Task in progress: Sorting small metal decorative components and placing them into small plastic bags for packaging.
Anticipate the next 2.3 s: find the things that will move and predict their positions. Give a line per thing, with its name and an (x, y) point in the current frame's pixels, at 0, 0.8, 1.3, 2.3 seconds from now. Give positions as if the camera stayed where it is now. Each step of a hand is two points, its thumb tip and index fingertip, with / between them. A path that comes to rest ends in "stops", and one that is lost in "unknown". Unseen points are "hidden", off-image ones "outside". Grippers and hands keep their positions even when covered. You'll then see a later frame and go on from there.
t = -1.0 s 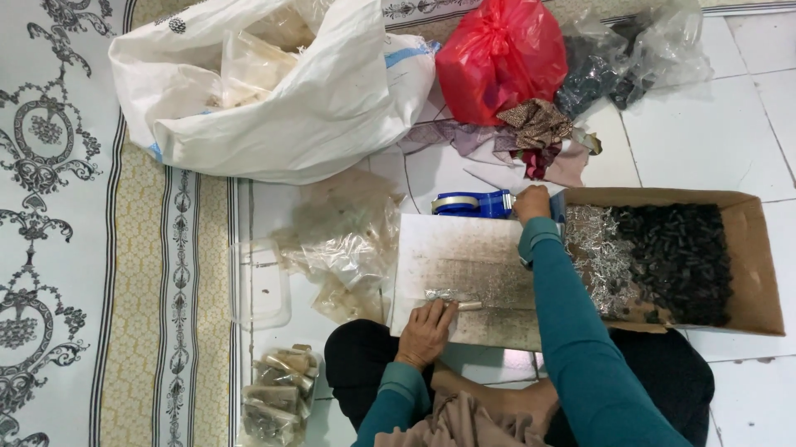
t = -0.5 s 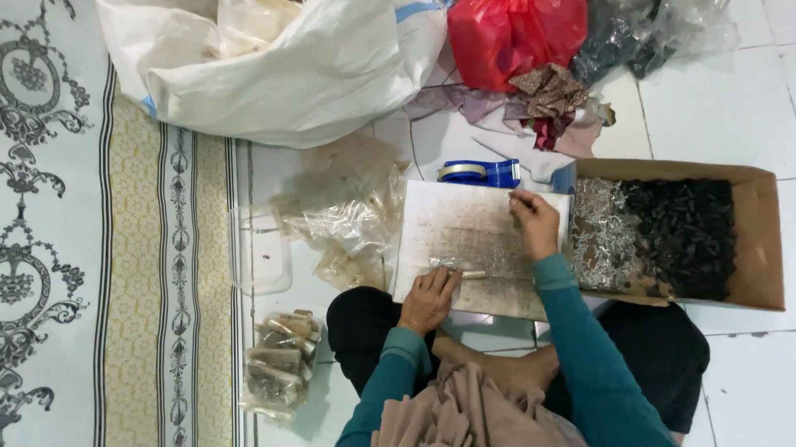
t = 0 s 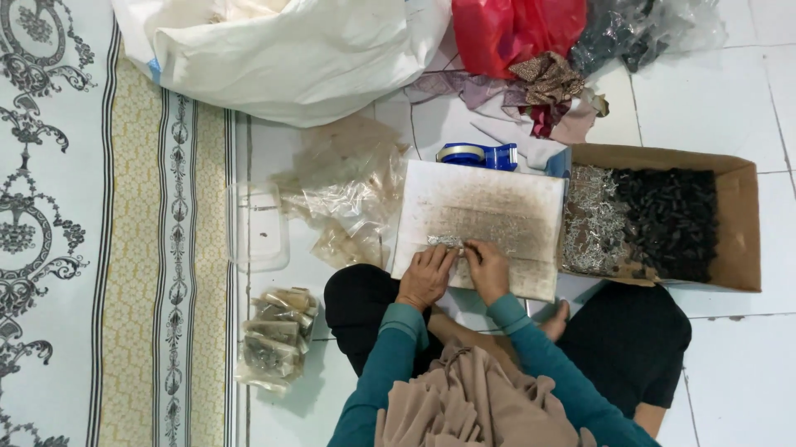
small clear plastic bag of metal components: (450, 245) (440, 246) (322, 311) (272, 328)
left hand: (446, 263)/(458, 245) (427, 274)/(433, 256) (329, 310)/(313, 293) (274, 332)/(249, 321)
right hand: (467, 249)/(467, 241) (457, 248)/(469, 240) (333, 328)/(325, 328) (298, 337)/(287, 340)

